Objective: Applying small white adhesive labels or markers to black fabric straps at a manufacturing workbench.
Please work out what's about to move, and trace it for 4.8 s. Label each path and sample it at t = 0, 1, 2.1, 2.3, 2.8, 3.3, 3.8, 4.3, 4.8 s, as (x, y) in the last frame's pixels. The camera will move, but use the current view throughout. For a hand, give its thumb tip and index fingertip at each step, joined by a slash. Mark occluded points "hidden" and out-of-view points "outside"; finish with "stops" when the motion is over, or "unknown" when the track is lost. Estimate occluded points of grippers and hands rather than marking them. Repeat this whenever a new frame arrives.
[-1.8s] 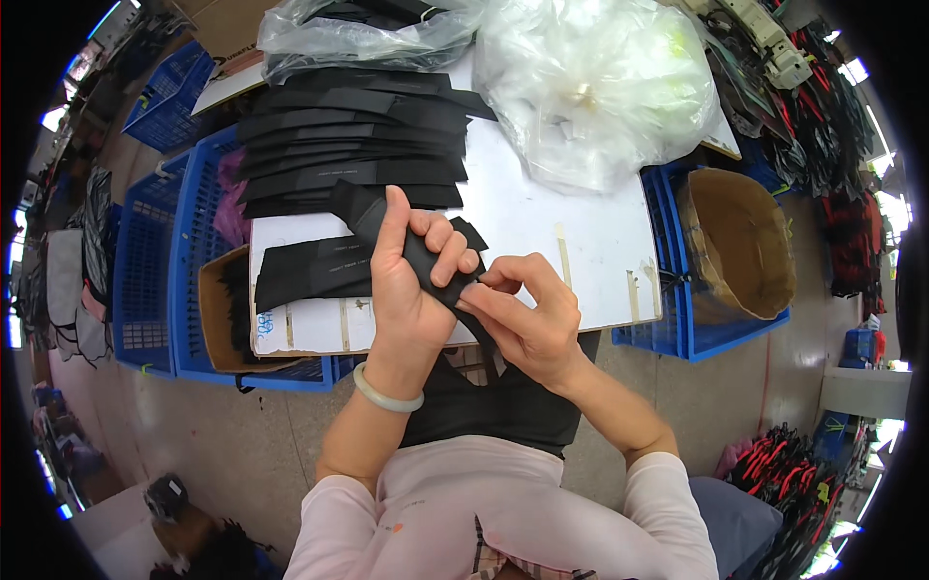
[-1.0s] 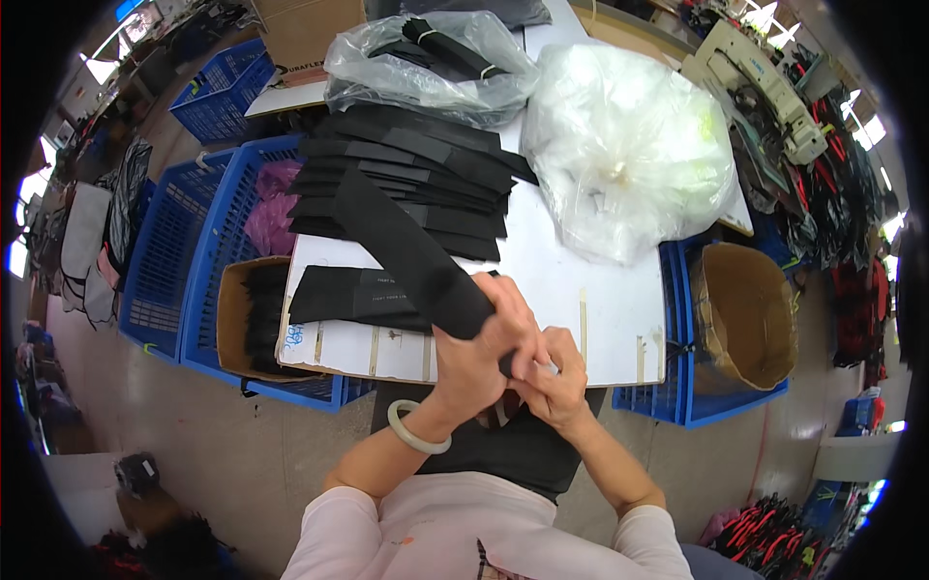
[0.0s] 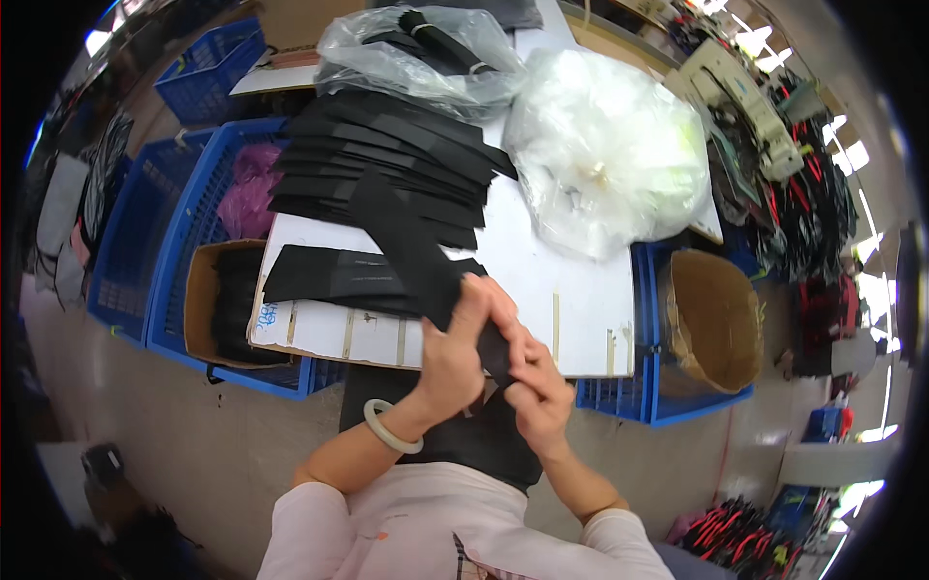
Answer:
black fabric strap: (453, 302) (515, 351) (499, 353) (498, 352) (501, 353) (503, 351) (499, 351) (502, 352) (511, 353)
left hand: (479, 291)/(505, 326) (505, 386)/(536, 356) (515, 381)/(544, 361) (519, 382)/(539, 360) (509, 381)/(541, 360) (508, 380)/(544, 360) (516, 383)/(544, 361) (528, 380)/(544, 353) (531, 390)/(550, 362)
right hand: (506, 385)/(513, 362) (555, 379)/(561, 359) (559, 378)/(563, 363) (560, 377)/(563, 363) (559, 377)/(561, 361) (559, 376)/(562, 361) (562, 376)/(567, 360) (506, 367)/(505, 358) (433, 356)/(427, 350)

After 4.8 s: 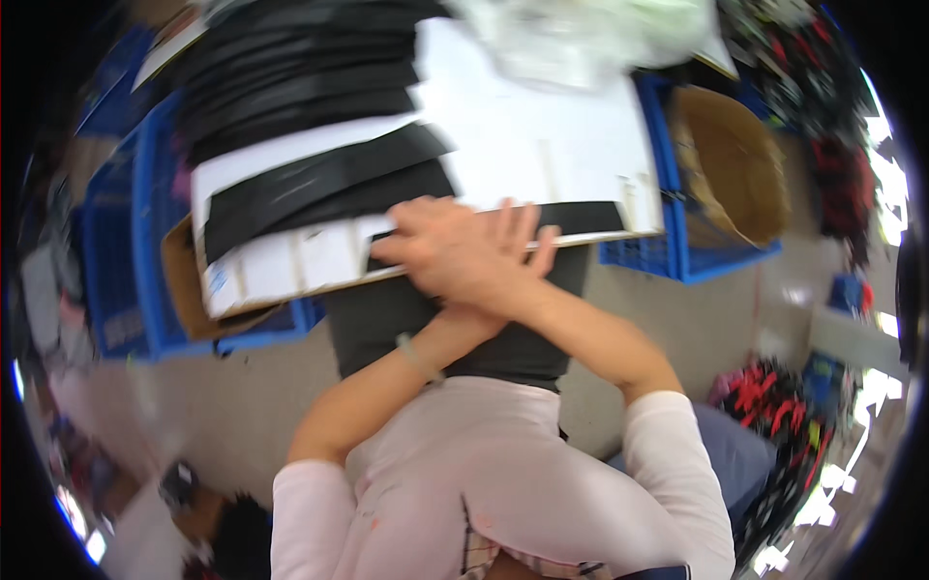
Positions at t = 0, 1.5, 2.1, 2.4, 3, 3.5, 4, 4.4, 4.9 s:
black fabric strap: (496, 229) (498, 219) (484, 220) (490, 223) (466, 252) (305, 195) (291, 186) stops
black fabric strap: hidden hidden hidden hidden (280, 130) (282, 122) (286, 135) (431, 131) (421, 103)
left hand: (533, 268)/(548, 230) (487, 266)/(538, 227) (491, 265)/(536, 228) (517, 263)/(543, 233) (499, 277)/(510, 248) (332, 213)/(325, 193) (291, 132)/(315, 101) (401, 87)/(440, 89) (362, 59)/(412, 62)
right hand: (401, 257)/(392, 252) (594, 210)/(613, 203) (597, 209)/(613, 202) (607, 211)/(623, 201) (616, 195)/(622, 196) (312, 107)/(310, 93) (404, 150)/(410, 143) (482, 188)/(486, 188) (457, 179)/(491, 128)

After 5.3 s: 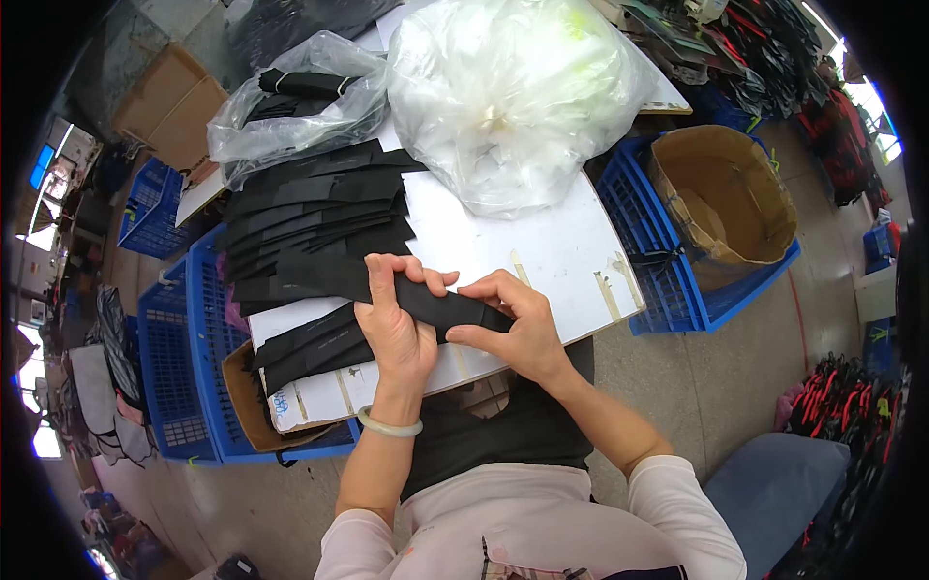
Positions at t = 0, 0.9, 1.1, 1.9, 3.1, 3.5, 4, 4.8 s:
black fabric strap: (406, 294) (368, 306) (376, 313) (362, 339) (396, 319) (401, 328) (401, 331) (395, 352)
small white strip: hidden hidden hidden hidden (467, 320) (463, 325) (474, 357) (457, 370)
left hand: (365, 259)/(404, 268) (333, 256)/(368, 282) (355, 269)/(382, 298) (359, 294)/(378, 322) (463, 323)/(460, 300) (370, 269)/(402, 291) (336, 269)/(376, 288) (329, 296)/(370, 316)
right hand: (452, 342)/(464, 293) (478, 216)/(481, 215) (505, 155)/(520, 159) (523, 155)/(531, 164) (471, 329)/(476, 328) (473, 347)/(485, 335) (474, 373)/(492, 360) (470, 387)/(482, 378)

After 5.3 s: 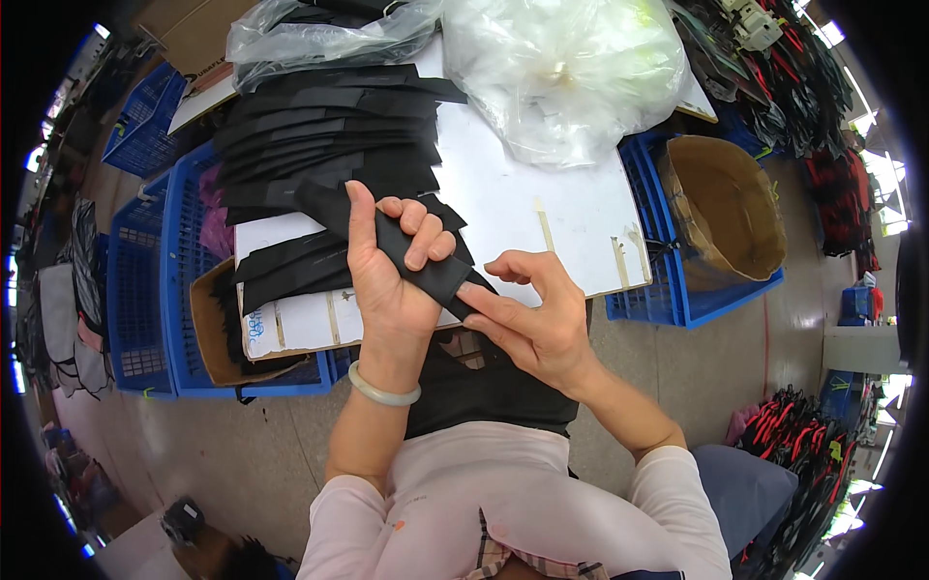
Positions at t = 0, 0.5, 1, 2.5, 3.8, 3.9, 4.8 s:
black fabric strap: (418, 261) (412, 244) (462, 284) (502, 287) stops
left hand: (343, 187)/(392, 213) (379, 195)/(413, 227) (487, 282)/(505, 283) (512, 336)/(534, 291) (515, 326)/(547, 289) stops
right hand: (474, 316)/(474, 287) (479, 328)/(477, 296) (489, 331)/(499, 322) (566, 304)/(567, 279) (566, 302)/(565, 283) (566, 302)/(566, 283) (587, 268)/(588, 245)

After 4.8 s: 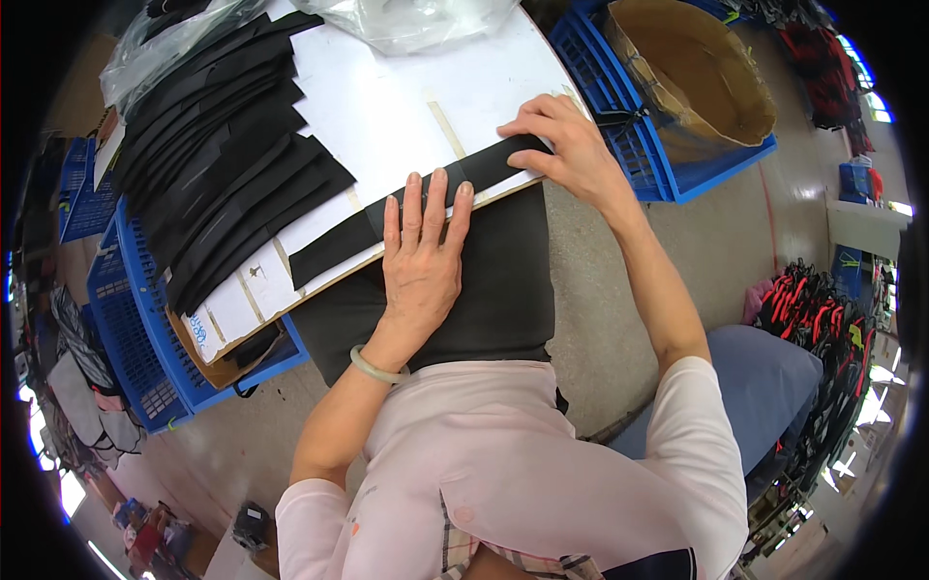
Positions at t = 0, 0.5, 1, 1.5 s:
right hand: (520, 153)/(514, 125) (522, 157)/(524, 134) (520, 158)/(545, 140) (522, 153)/(548, 131)

